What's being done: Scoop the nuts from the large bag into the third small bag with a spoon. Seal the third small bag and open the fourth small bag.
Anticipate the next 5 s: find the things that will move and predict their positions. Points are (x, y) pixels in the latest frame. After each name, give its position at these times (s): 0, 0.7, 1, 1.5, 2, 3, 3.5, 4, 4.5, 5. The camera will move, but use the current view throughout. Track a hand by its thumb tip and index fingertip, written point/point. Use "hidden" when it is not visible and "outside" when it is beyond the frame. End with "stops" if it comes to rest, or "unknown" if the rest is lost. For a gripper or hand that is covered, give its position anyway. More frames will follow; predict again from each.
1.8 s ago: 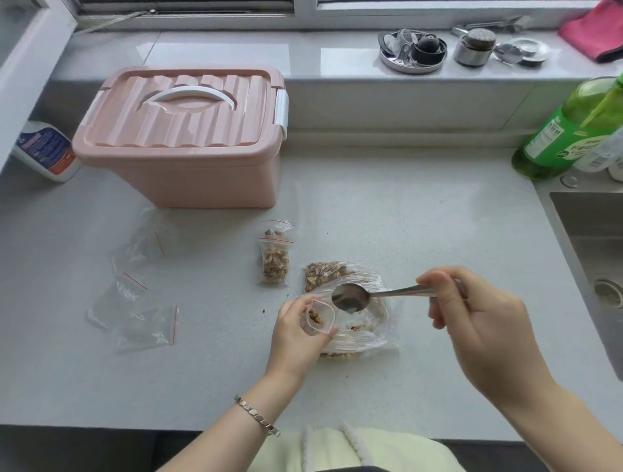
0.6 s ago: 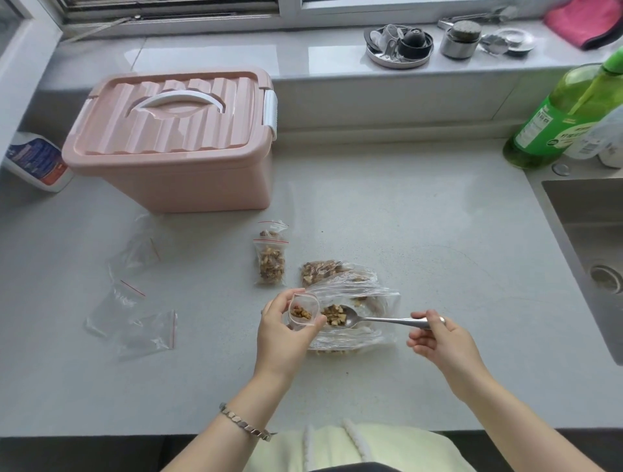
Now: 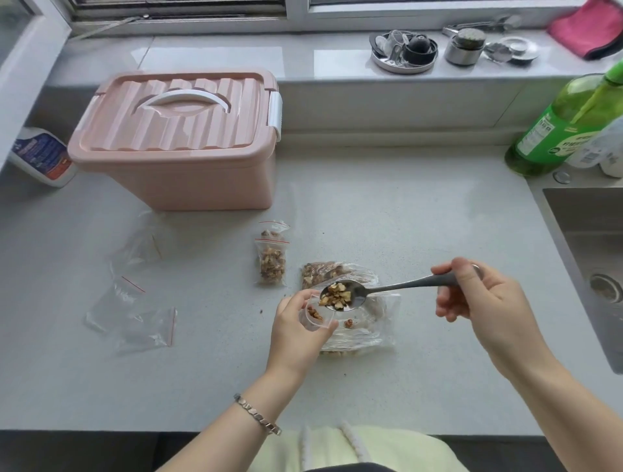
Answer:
metal spoon: (399, 286) (402, 280) (393, 314) (372, 327) (385, 330) (385, 330) (385, 330) hidden hidden hidden
small clear zip bag: (316, 312) (310, 309) (279, 299) (280, 297) (275, 294) (268, 272) stops
small clear zip bag: (146, 329) (146, 329) (146, 329) (146, 329) (146, 329) (127, 325) (161, 302) (282, 265) (313, 279) (319, 298)
left hand: (338, 318)/(324, 291) (334, 312)/(317, 286) (306, 297)/(290, 279) (304, 296)/(286, 282) (295, 295)/(281, 276) (194, 310)/(183, 291) (193, 315)/(192, 319) (311, 278)/(309, 284) (327, 297)/(333, 302) (327, 306)/(332, 316)
right hand: (455, 257)/(433, 274) (473, 255)/(441, 276) (439, 296)/(420, 307) (412, 338)/(410, 327) (268, 299)/(273, 303) (270, 270)/(262, 258) (261, 297)/(252, 296) (305, 272)/(292, 280) (325, 295)/(316, 305) (329, 308)/(323, 322)

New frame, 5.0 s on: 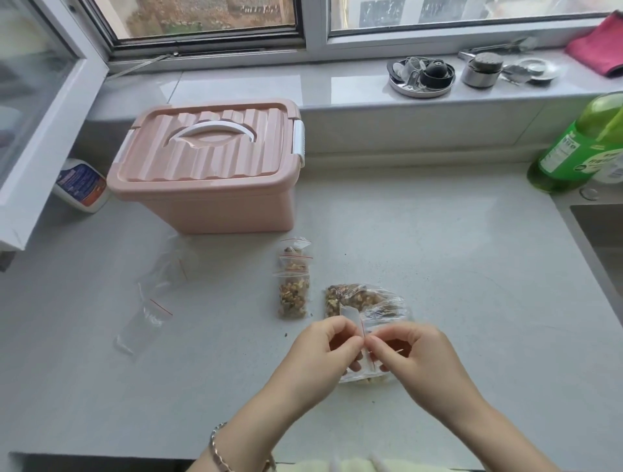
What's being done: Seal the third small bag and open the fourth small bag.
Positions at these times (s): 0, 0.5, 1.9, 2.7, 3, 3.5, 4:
small clear zip bag: (356, 331) (370, 340) (384, 338) (385, 350) (382, 355) (376, 359) (355, 348)
left hand: (360, 335)/(365, 345) (368, 336)/(363, 343) (408, 356)/(381, 288) (388, 360)/(377, 313) (384, 357)/(377, 323) (382, 360)/(368, 346) (369, 360)/(356, 352)
right hand: (362, 338)/(357, 352) (370, 326)/(365, 339) (384, 328)/(396, 334) (370, 355)/(354, 333) (378, 376)/(350, 341) (411, 352)/(398, 339) (427, 359)/(430, 360)

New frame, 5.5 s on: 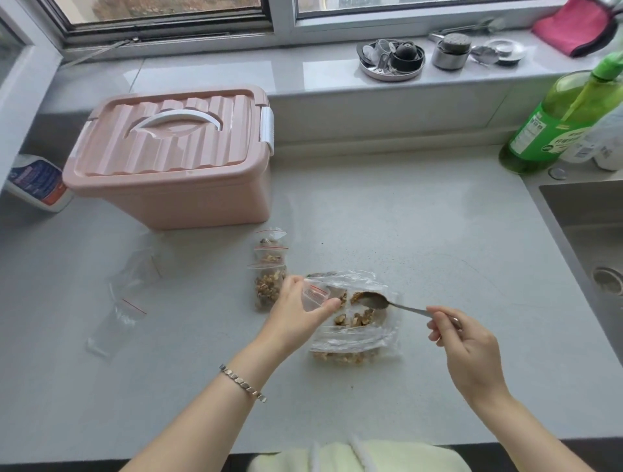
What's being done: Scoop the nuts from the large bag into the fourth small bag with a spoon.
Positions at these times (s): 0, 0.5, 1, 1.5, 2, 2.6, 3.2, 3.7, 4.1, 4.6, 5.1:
metal spoon: (404, 308) (376, 339) (407, 323) (399, 309) (403, 314) (369, 335) (397, 335) (403, 319) (367, 317) (408, 324) (380, 307)
small clear zip bag: (314, 295) (309, 320) (315, 328) (329, 331) (322, 333) (308, 328) (310, 333) (315, 333) (321, 335) (316, 332) (308, 314)
left hand: (340, 294)/(322, 286) (335, 321)/(321, 316) (336, 336)/(320, 321) (341, 341)/(327, 324) (340, 337)/(326, 324) (328, 331)/(319, 325) (328, 336)/(315, 316) (333, 336)/(319, 318) (339, 341)/(323, 318) (333, 332)/(321, 325) (324, 313)/(318, 310)
right hand: (433, 316)/(421, 313) (409, 330)/(398, 336) (446, 311)/(432, 319) (441, 276)/(426, 295) (439, 295)/(420, 308) (395, 335)/(384, 336) (437, 323)/(423, 331) (448, 297)/(433, 309) (388, 289)/(381, 309) (428, 310)/(421, 322) (409, 308)/(396, 308)

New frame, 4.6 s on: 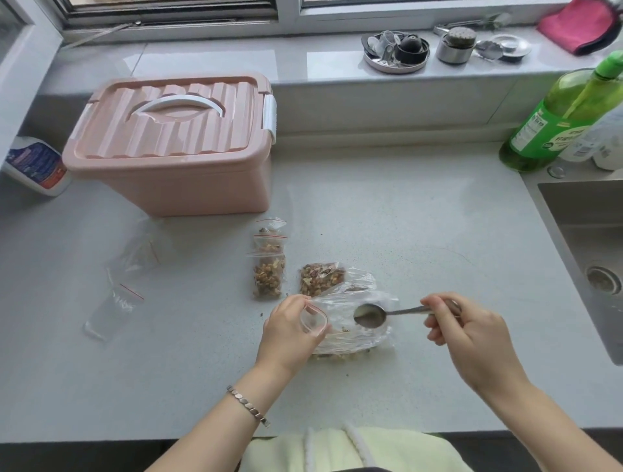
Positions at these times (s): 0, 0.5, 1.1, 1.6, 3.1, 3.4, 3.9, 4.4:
metal spoon: (405, 311) (378, 297) (374, 327) (401, 316) (370, 334) (369, 338) (399, 319) (395, 305)
small clear zip bag: (313, 319) (306, 301) (303, 318) (304, 320) (304, 336) (301, 335) (304, 327) (318, 324)
left hand: (330, 319)/(319, 312) (322, 301)/(316, 298) (320, 318)/(312, 313) (323, 324)/(314, 319) (324, 341)/(314, 335) (321, 339)/(311, 333) (325, 330)/(316, 324) (339, 330)/(327, 311)
right hand: (425, 298)/(418, 310) (406, 299)/(394, 298) (404, 316)/(393, 323) (445, 295)/(431, 306) (397, 318)/(387, 327) (397, 324)/(387, 333) (439, 304)/(425, 312) (443, 277)/(427, 291)

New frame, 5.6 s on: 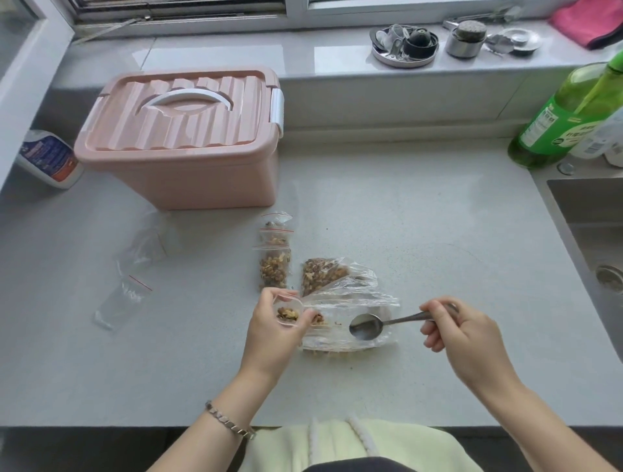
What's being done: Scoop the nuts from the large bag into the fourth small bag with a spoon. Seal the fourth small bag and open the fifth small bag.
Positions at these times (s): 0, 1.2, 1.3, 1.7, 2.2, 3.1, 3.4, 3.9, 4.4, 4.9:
metal spoon: (401, 319) (407, 315) (404, 313) (371, 303) (404, 312) (412, 338) stops
small clear zip bag: (288, 310) (309, 320) (309, 321) (317, 322) (300, 316) (256, 269) (269, 277) (265, 270) (264, 283) (264, 283)
small clear zip bag: (123, 303) (123, 303) (123, 303) (123, 303) (123, 303) (123, 303) (123, 303) (123, 303) (123, 295) (198, 280)
left hand: (314, 308)/(296, 297) (329, 320)/(316, 305) (329, 321)/(317, 304) (337, 322)/(323, 307) (324, 312)/(307, 303) (282, 250)/(247, 253) (259, 286)/(257, 264) (237, 281)/(235, 264) (143, 299)/(124, 294) (208, 292)/(212, 289)
right hand: (429, 303)/(417, 314) (447, 292)/(434, 304) (446, 289)/(432, 302) (404, 288)/(385, 302) (441, 298)/(427, 307) (253, 299)/(265, 276) (275, 289)/(281, 287) (264, 284)/(274, 284) (268, 278)/(277, 259) (255, 287)/(250, 285)

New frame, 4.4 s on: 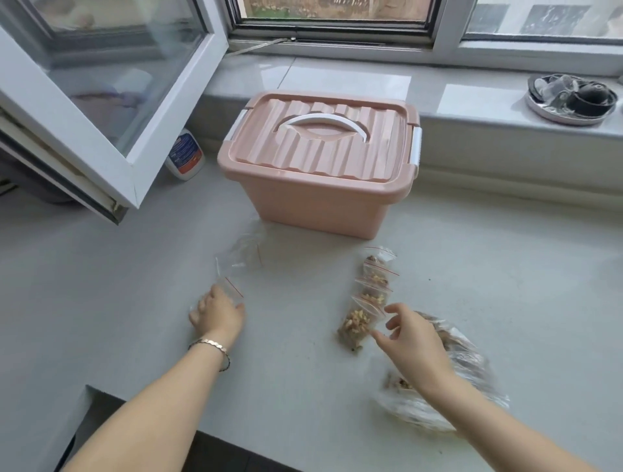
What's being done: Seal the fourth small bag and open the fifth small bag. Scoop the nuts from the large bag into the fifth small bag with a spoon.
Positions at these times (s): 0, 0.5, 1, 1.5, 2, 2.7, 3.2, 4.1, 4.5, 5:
metal spoon: (530, 446) (530, 446) hidden hidden hidden hidden hidden (513, 438) (523, 399) (541, 344)
small clear zip bag: (220, 297) (303, 309) (455, 356) (485, 362) (487, 394) (493, 394) (503, 417) (403, 363) (419, 342) (411, 337)
large plastic bag of nuts: (443, 372) (443, 372) (443, 372) (443, 372) (443, 372) (443, 372) (443, 372) (443, 372) (461, 379) (447, 370)
left hand: (236, 305)/(220, 295) (309, 323)/(312, 321) (446, 367)/(454, 369) (489, 360)/(490, 367) (481, 393)/(499, 415) (460, 380)/(448, 396) (535, 450)/(516, 366) (423, 366)/(409, 338) (424, 336)/(425, 345) (410, 337)/(408, 324)
right hand: (372, 326)/(382, 306) (370, 340)/(366, 338) (461, 360)/(458, 365) (482, 373)/(477, 365) (482, 397)/(478, 423) (503, 402)/(506, 401) (489, 411)/(489, 413) (519, 449)/(531, 456) (560, 383)/(555, 412) (571, 330)/(560, 331)

